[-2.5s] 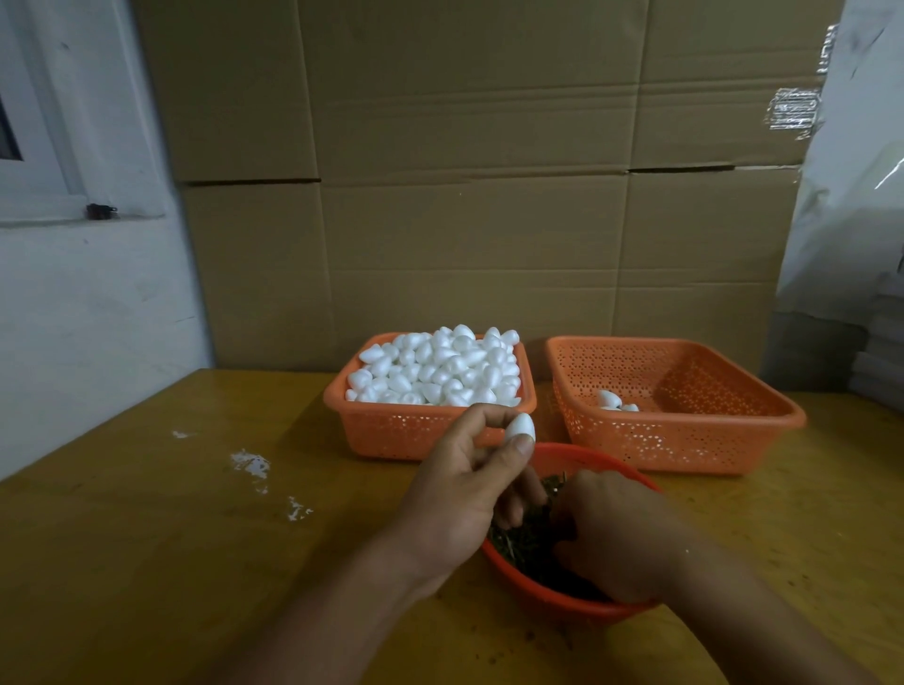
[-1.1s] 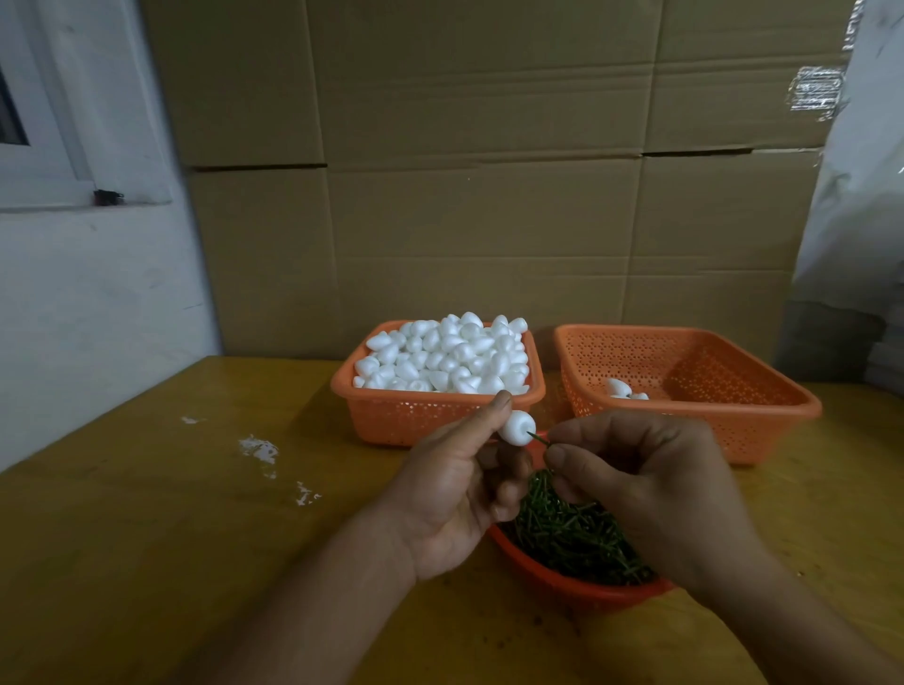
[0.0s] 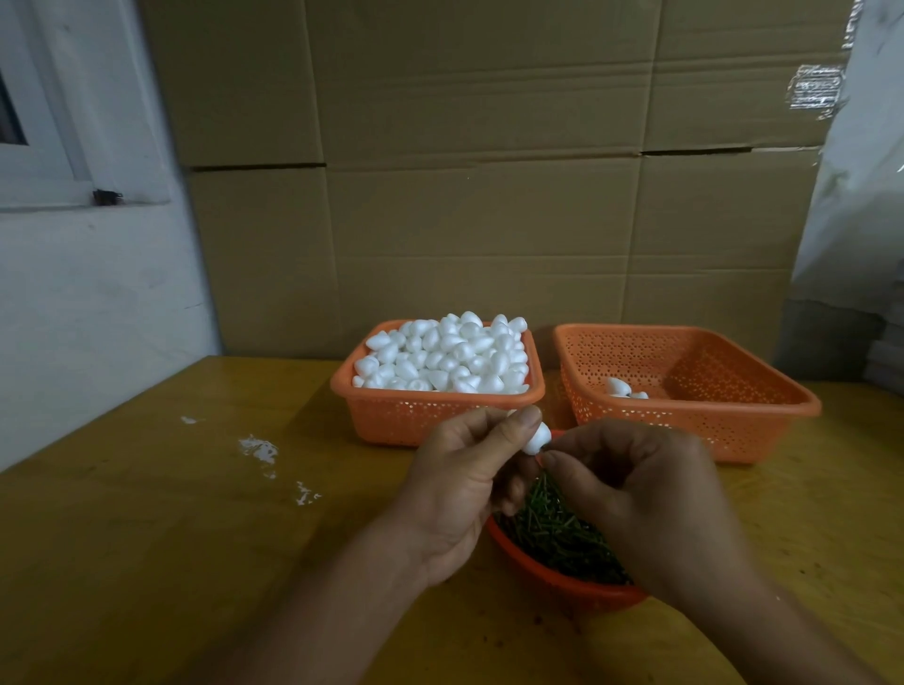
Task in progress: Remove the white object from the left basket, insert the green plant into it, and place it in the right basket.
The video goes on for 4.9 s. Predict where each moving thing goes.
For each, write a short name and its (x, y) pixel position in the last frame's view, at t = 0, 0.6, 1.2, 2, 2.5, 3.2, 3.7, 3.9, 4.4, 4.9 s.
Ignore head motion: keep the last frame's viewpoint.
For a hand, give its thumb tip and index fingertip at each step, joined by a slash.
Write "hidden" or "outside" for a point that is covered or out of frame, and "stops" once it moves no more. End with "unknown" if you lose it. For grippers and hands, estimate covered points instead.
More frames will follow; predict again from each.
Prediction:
white foam bud: (534, 435) (532, 430) (533, 425) (622, 367) (622, 387) hidden hidden hidden hidden hidden
left hand: (542, 422)/(545, 444) (542, 413)/(539, 453) (549, 415)/(551, 447) (574, 451)/(529, 519) (575, 466)/(550, 486) (458, 373)/(469, 371) (447, 383)/(457, 371) (448, 393)/(447, 376) (443, 376)/(435, 375) (463, 339)/(456, 352)
right hand: (546, 462)/(543, 464) (542, 458)/(542, 474) (543, 455)/(546, 473) (616, 365)/(654, 394) (614, 378)/(657, 398) (589, 458)/(568, 447) (591, 459)/(575, 453) (587, 462)/(572, 458) stops

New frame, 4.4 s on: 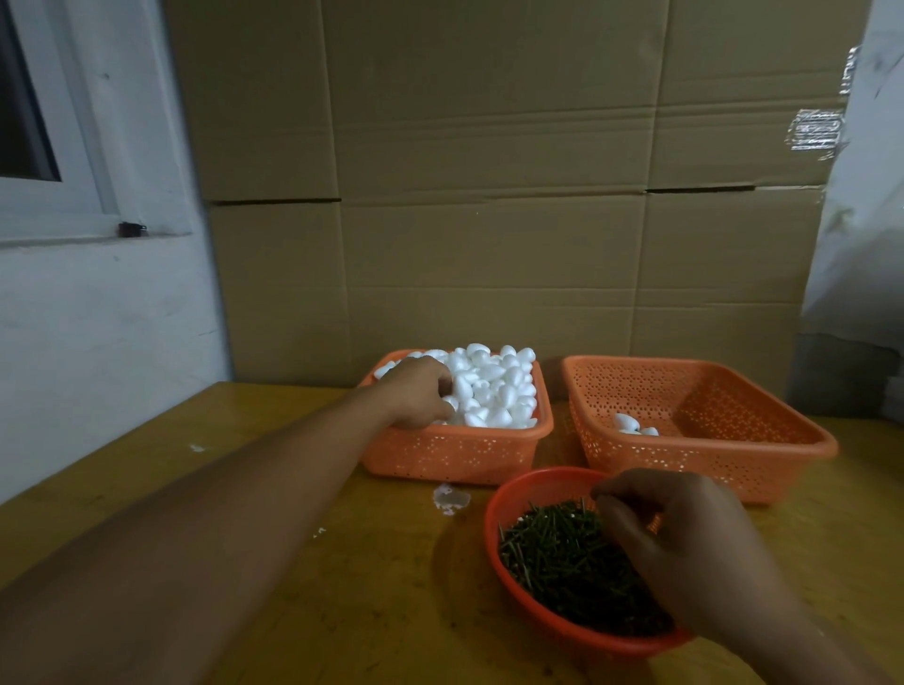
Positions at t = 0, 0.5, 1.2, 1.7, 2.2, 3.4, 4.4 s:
white foam bud: hidden hidden (540, 431) (558, 470) (557, 460) (555, 460) (544, 464)
left hand: (450, 407)/(443, 406) (472, 373)/(465, 385) (554, 446)/(559, 421) (563, 464)/(580, 454) (554, 460)/(585, 440) (561, 460)/(582, 454) (549, 448)/(557, 470)
right hand: (599, 502)/(585, 501) (595, 507)/(579, 500) (585, 529)/(569, 519) (548, 564)/(587, 566) (584, 576)/(593, 593) (578, 577)/(582, 591) (587, 490)/(585, 484)

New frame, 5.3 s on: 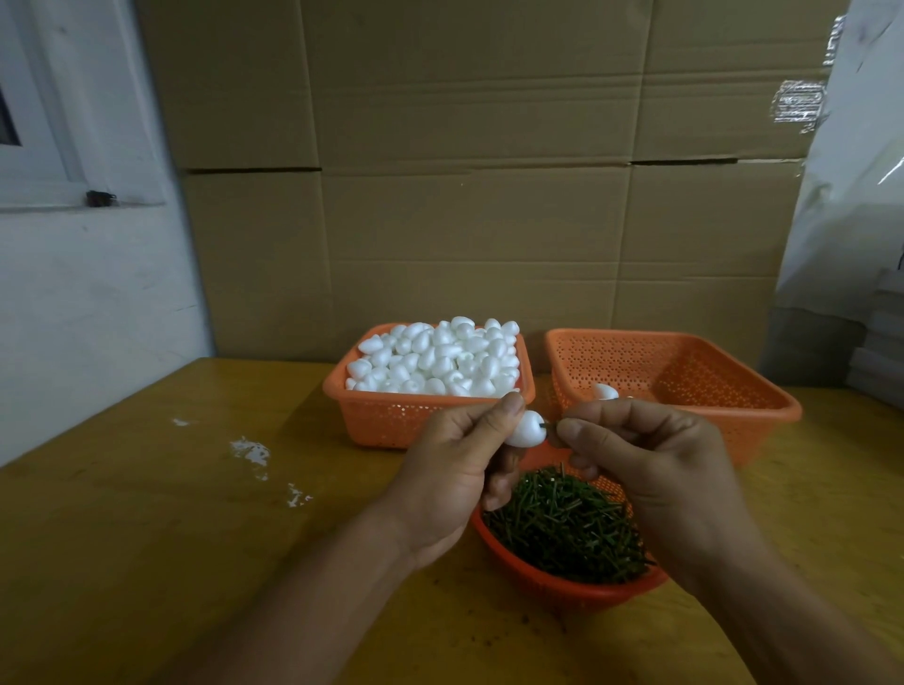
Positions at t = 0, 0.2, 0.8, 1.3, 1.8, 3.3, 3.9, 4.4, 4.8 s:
white foam bud: (525, 429) (527, 432) (528, 422) (529, 413) (530, 415) (624, 394) hidden hidden hidden
left hand: (525, 403)/(547, 439) (527, 404)/(544, 442) (540, 435)/(548, 424) (536, 413)/(547, 425) (538, 412)/(550, 432) (527, 452)/(543, 443) (537, 445)/(538, 446) (431, 362)/(435, 357) (425, 361)/(418, 365)
right hand: (572, 438)/(559, 431) (560, 440)/(551, 438) (549, 442)/(544, 441) (539, 447)/(535, 447) (537, 446)/(535, 456) (626, 392)/(652, 398) (644, 376)/(641, 402) (566, 465)/(553, 452) (557, 478)/(543, 473)

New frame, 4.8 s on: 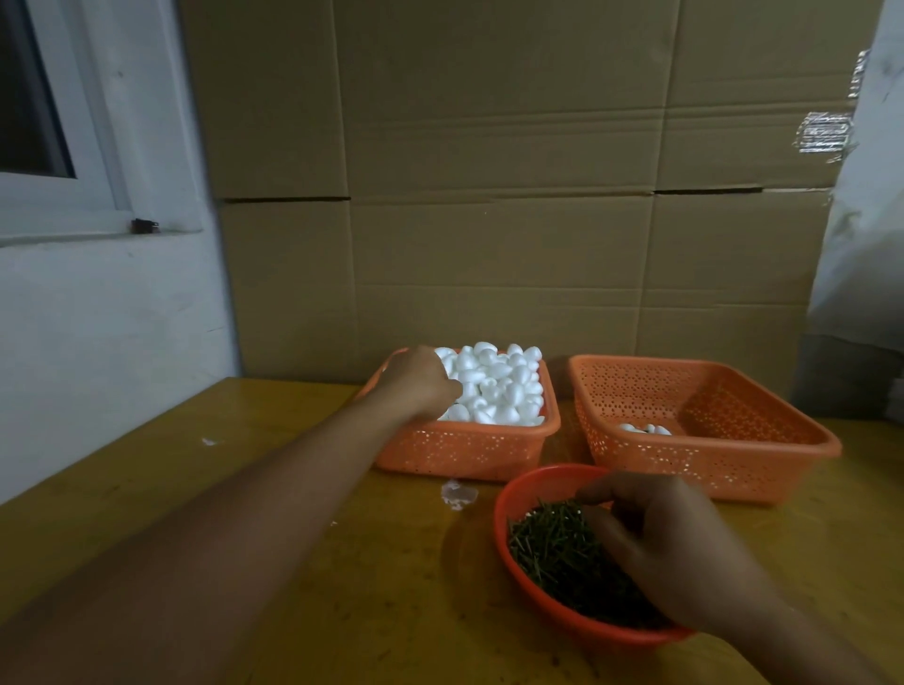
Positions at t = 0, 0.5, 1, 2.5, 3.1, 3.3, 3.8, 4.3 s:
white foam bud: hidden hidden hidden (557, 466) (536, 459) (535, 460) (523, 455) (527, 465)
short green stem: hidden hidden hidden hidden hidden hidden (585, 471) (549, 471)
left hand: (450, 387)/(442, 390) (474, 414)/(461, 357) (460, 408)/(457, 390) (574, 471)/(576, 458) (530, 442)/(547, 443) (533, 438)/(545, 456) (524, 421)/(541, 451) (534, 424)/(540, 475)
right hand: (586, 512)/(572, 507) (583, 513)/(569, 507) (586, 510)/(570, 505) (569, 557)/(570, 546) (572, 543)/(566, 544) (580, 523)/(579, 543) (568, 491)/(564, 442) (561, 495)/(553, 489)

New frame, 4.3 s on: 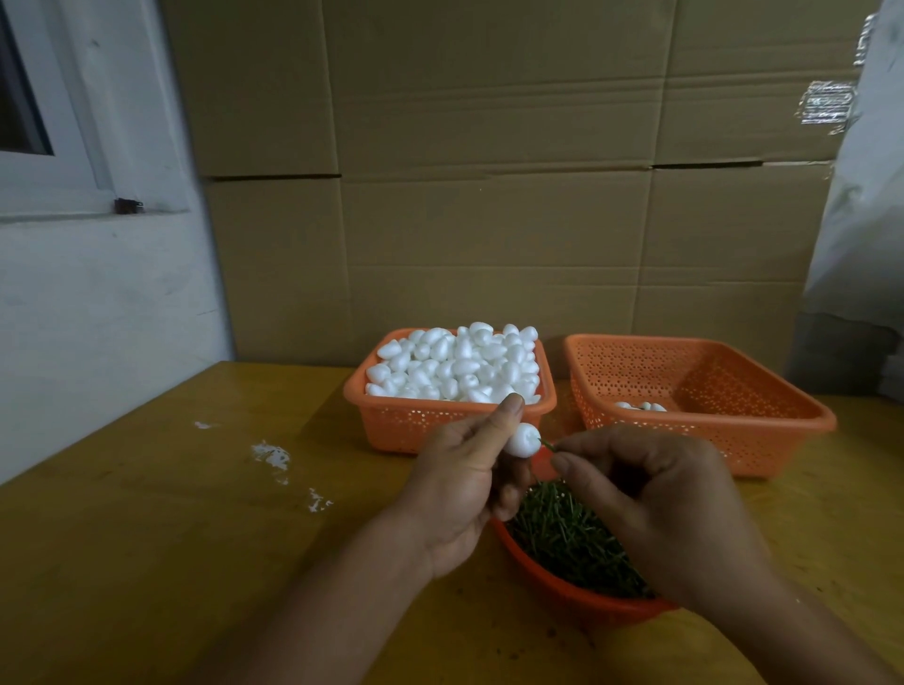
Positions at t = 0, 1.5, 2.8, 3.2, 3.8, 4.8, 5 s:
white foam bud: (523, 441) (546, 430) (574, 403) (632, 380) (639, 400) (653, 403) (653, 403)
short green stem: (545, 446) hidden (591, 417) hidden hidden hidden hidden
left hand: (530, 399)/(536, 451) (553, 434)/(568, 435) (557, 441)/(551, 410) (560, 455)/(564, 453) (557, 456)/(562, 465) (490, 405)/(496, 407) (427, 355)/(444, 349)
right hand: (557, 470)/(549, 464) (568, 460)/(562, 463) (592, 427)/(586, 429) (638, 384)/(644, 403) (628, 394)/(669, 403) (588, 505)/(563, 480) (590, 483)/(575, 476)

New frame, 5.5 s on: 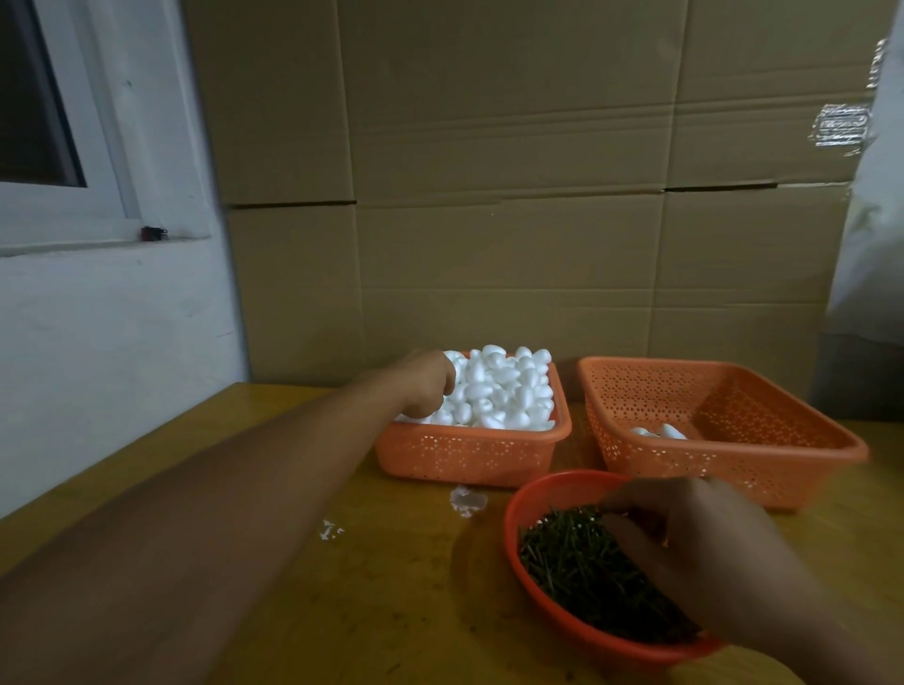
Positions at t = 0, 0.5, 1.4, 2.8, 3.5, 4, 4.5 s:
white foam bud: hidden hidden (455, 359) (553, 468) (530, 471) (526, 474) (531, 480)
left hand: (430, 396)/(450, 391) (432, 403)/(442, 394) (480, 363)/(480, 355) (560, 455)/(575, 454) (525, 433)/(558, 475) (526, 436)/(552, 475) (528, 438)/(551, 492)
right hand: (600, 526)/(586, 515) (598, 529)/(586, 519) (594, 529)/(587, 523) (580, 564)/(596, 564) (590, 526)/(572, 515) (586, 491)/(567, 471) (590, 488)/(584, 483)

